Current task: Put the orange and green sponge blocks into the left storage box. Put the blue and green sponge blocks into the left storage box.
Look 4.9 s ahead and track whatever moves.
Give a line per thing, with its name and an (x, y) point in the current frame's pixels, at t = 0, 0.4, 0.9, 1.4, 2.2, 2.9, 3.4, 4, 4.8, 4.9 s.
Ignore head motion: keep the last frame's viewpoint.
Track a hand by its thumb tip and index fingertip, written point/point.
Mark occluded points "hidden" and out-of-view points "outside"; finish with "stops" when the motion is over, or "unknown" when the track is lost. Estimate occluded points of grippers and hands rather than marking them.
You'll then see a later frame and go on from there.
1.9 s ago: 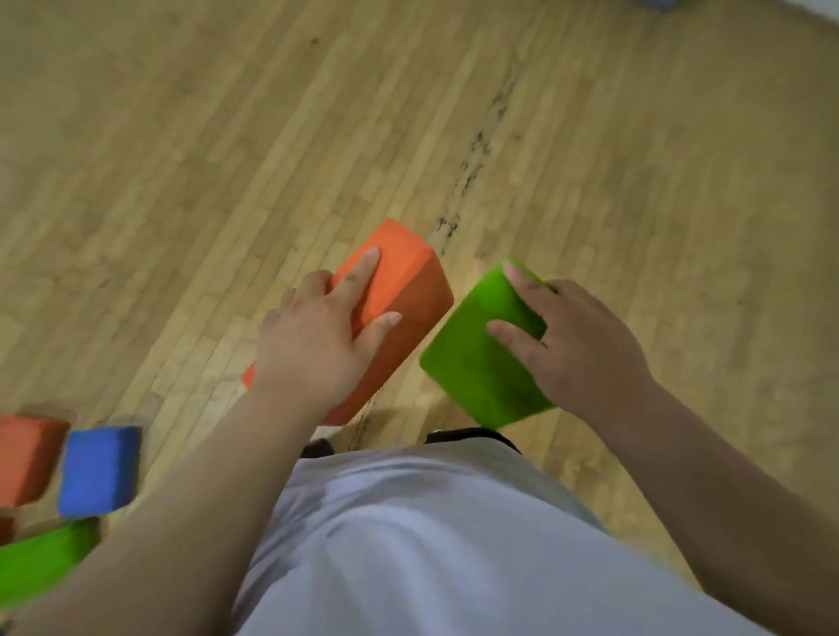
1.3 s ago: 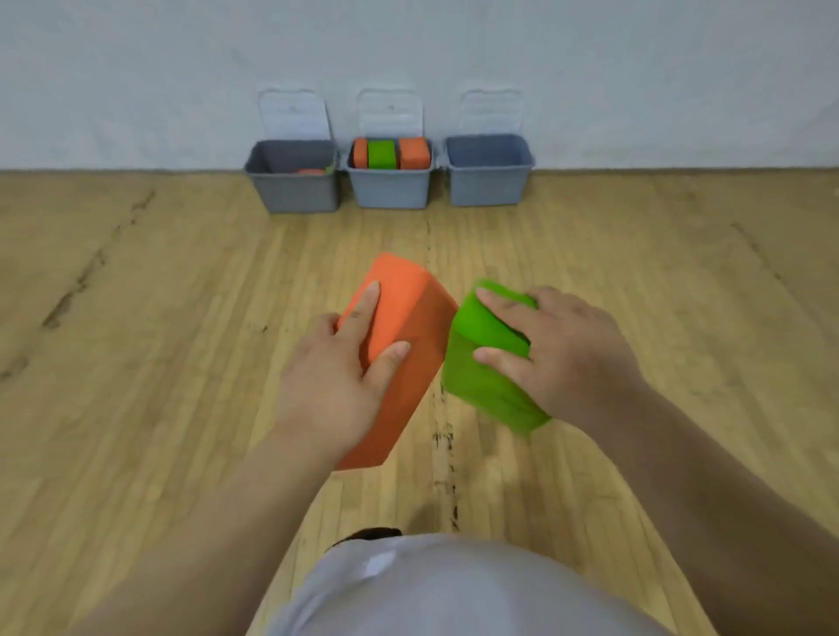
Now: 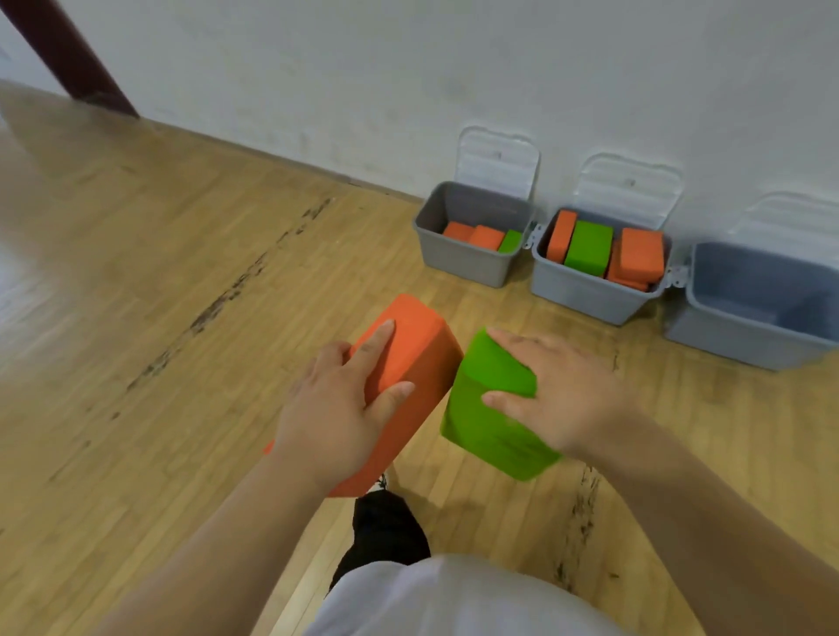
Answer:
orange sponge block: (391, 387) (367, 245) (379, 177) (429, 130) (453, 199) (455, 246) (456, 246) (456, 246) hidden hidden
green sponge block: (498, 407) (434, 259) (437, 177) (484, 122) (492, 198) (487, 231) (487, 227) (487, 227) hidden hidden
left hand: (404, 379)/(380, 315) (363, 212)/(360, 173) (382, 138)/(374, 117) (433, 86)/(420, 75) (454, 171)/(452, 164) (454, 235)/(446, 222) (448, 157)/(450, 144) (463, 118)/(483, 103) (452, 336)/(503, 359) (445, 379)/(493, 413)
right hand: (483, 388)/(493, 318) (420, 238)/(448, 199) (428, 160)/(442, 136) (479, 102)/(490, 87) (490, 182)/(493, 175) (476, 223)/(482, 210) (467, 161)/(489, 157) (486, 148)/(522, 164) (367, 377)/(353, 449) (350, 408)/(323, 482)

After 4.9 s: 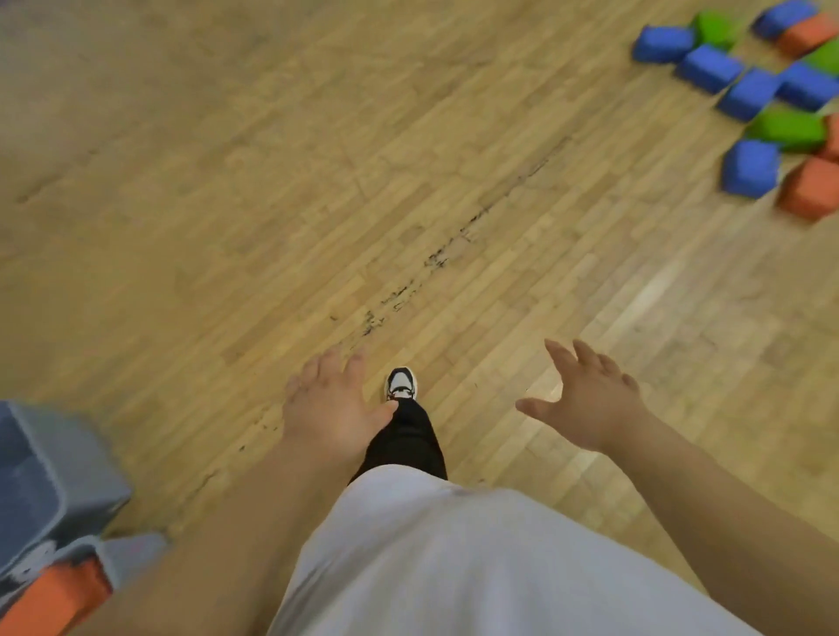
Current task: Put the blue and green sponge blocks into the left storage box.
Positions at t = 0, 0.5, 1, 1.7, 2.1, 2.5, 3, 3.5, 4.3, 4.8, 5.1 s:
blue sponge block: (662, 43) (662, 43) (662, 43) (662, 43) (662, 43) (662, 43) (662, 43) (662, 43) (670, 45) outside outside
green sponge block: (713, 30) (713, 30) (713, 30) (713, 30) (713, 30) (713, 30) (713, 30) (713, 30) (717, 28) outside outside
left hand: (395, 392)/(363, 337) (442, 177)/(428, 137) (574, 85)/(561, 53) outside outside outside outside outside (673, 53)/(688, 31) outside outside
right hand: (516, 396)/(553, 336) (536, 196)/(583, 171) (657, 108)/(698, 91) outside outside outside outside outside (702, 46)/(718, 29) outside outside

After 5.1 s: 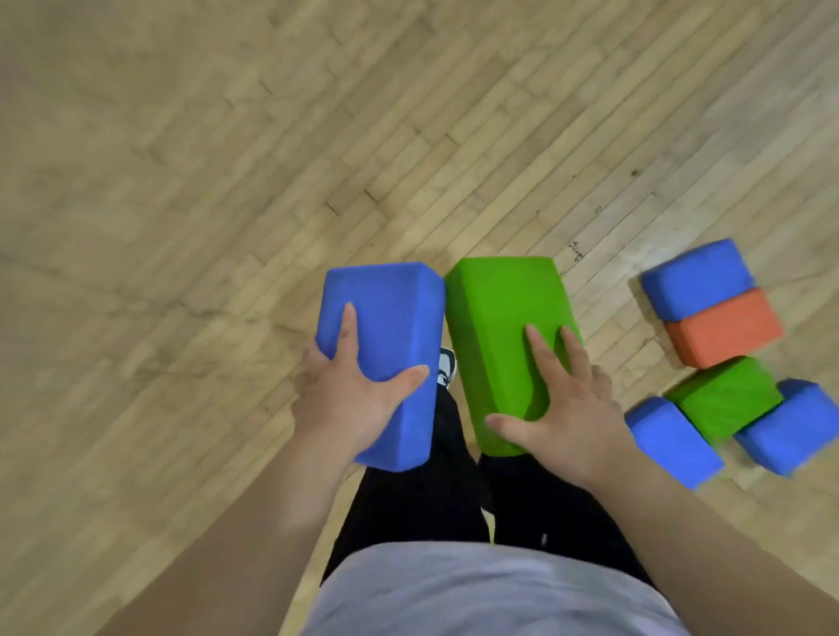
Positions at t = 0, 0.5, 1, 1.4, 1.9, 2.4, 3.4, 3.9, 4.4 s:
blue sponge block: (380, 361) outside outside outside outside outside outside outside outside
green sponge block: (514, 351) outside outside outside outside outside outside outside outside
left hand: (424, 370)/(345, 304) outside outside outside outside outside outside outside outside
right hand: (490, 426)/(533, 326) outside outside outside outside outside outside outside outside

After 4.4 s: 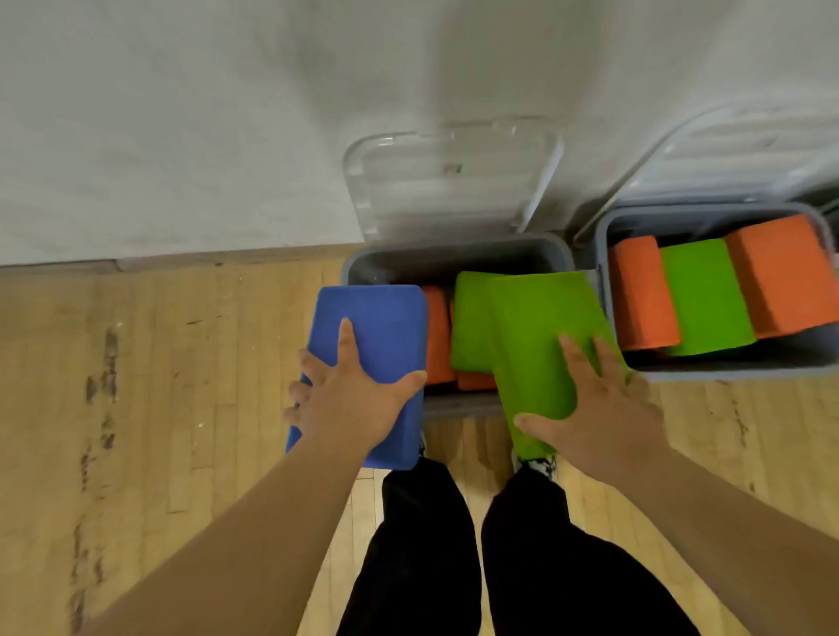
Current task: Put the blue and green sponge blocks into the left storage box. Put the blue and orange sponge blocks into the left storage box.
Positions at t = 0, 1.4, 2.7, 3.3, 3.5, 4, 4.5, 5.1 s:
blue sponge block: (364, 374) (423, 328) stops
green sponge block: (553, 357) (493, 315) stops
left hand: (424, 369)/(340, 317) (446, 425)/(415, 314) outside unknown
right hand: (518, 412)/(567, 330) (546, 446)/(609, 377) unknown

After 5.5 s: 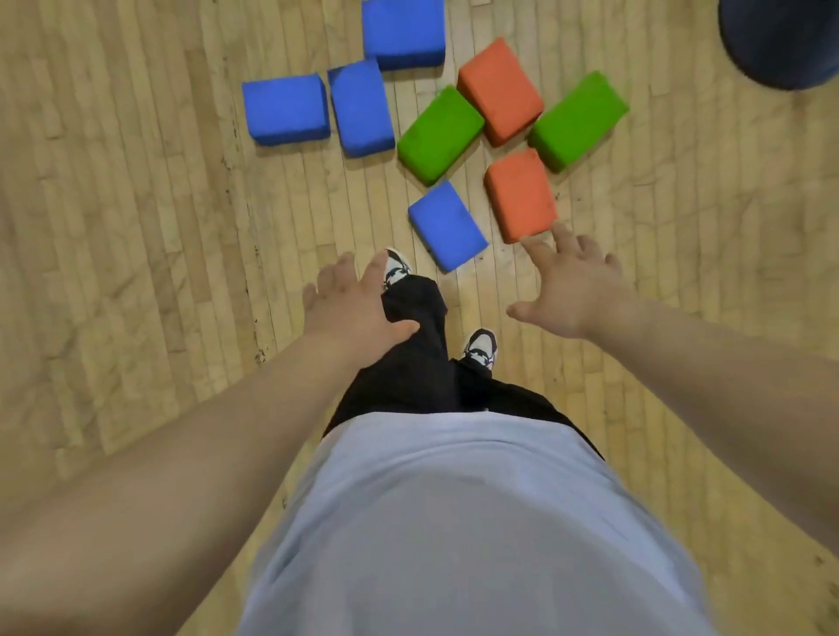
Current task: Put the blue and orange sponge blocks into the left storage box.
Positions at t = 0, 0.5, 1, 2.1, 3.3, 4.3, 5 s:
blue sponge block: (447, 227) (447, 227) (451, 234) (315, 198) outside outside outside
orange sponge block: (520, 195) (520, 195) (519, 195) (367, 126) outside outside outside
left hand: (417, 317)/(377, 247) (444, 192)/(422, 148) (452, 232)/(426, 197) (323, 177)/(252, 177) outside outside outside
right hand: (506, 306)/(527, 231) (508, 188)/(495, 141) (511, 200)/(482, 160) (348, 141)/(291, 87) outside outside outside

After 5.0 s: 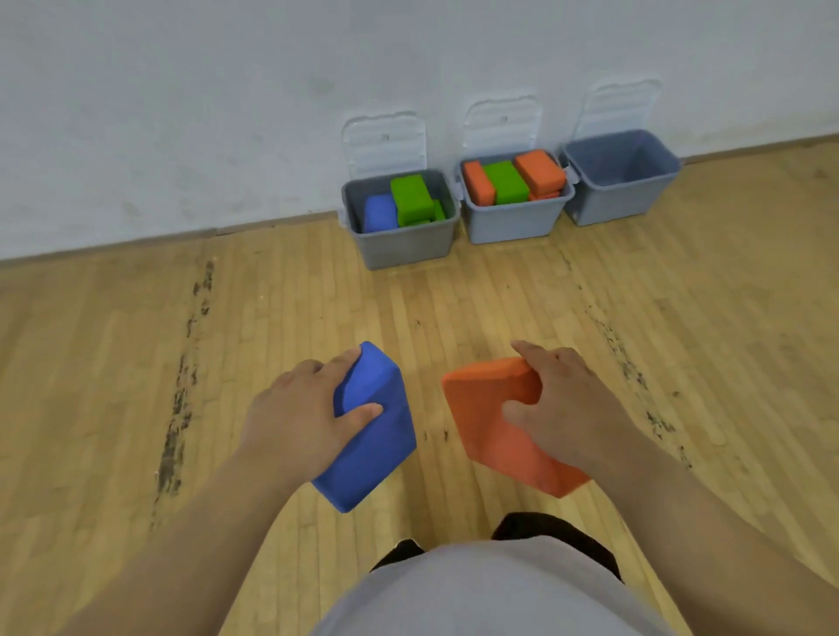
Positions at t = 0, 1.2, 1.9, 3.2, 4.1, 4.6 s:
blue sponge block: (367, 426) (397, 127) (404, 182) (382, 203) (380, 187) (380, 187)
orange sponge block: (514, 424) (468, 148) (441, 177) (439, 189) stops
left hand: (376, 396)/(352, 337) (400, 98)/(388, 91) (405, 170)/(399, 167) (373, 199)/(362, 190) (384, 134)/(377, 124) (465, 133)/(474, 120)
right hand: (508, 397)/(518, 332) (463, 127)/(471, 127) (440, 188)/(448, 174) (389, 197)/(392, 186) (416, 127)/(433, 123) (499, 165)/(532, 171)

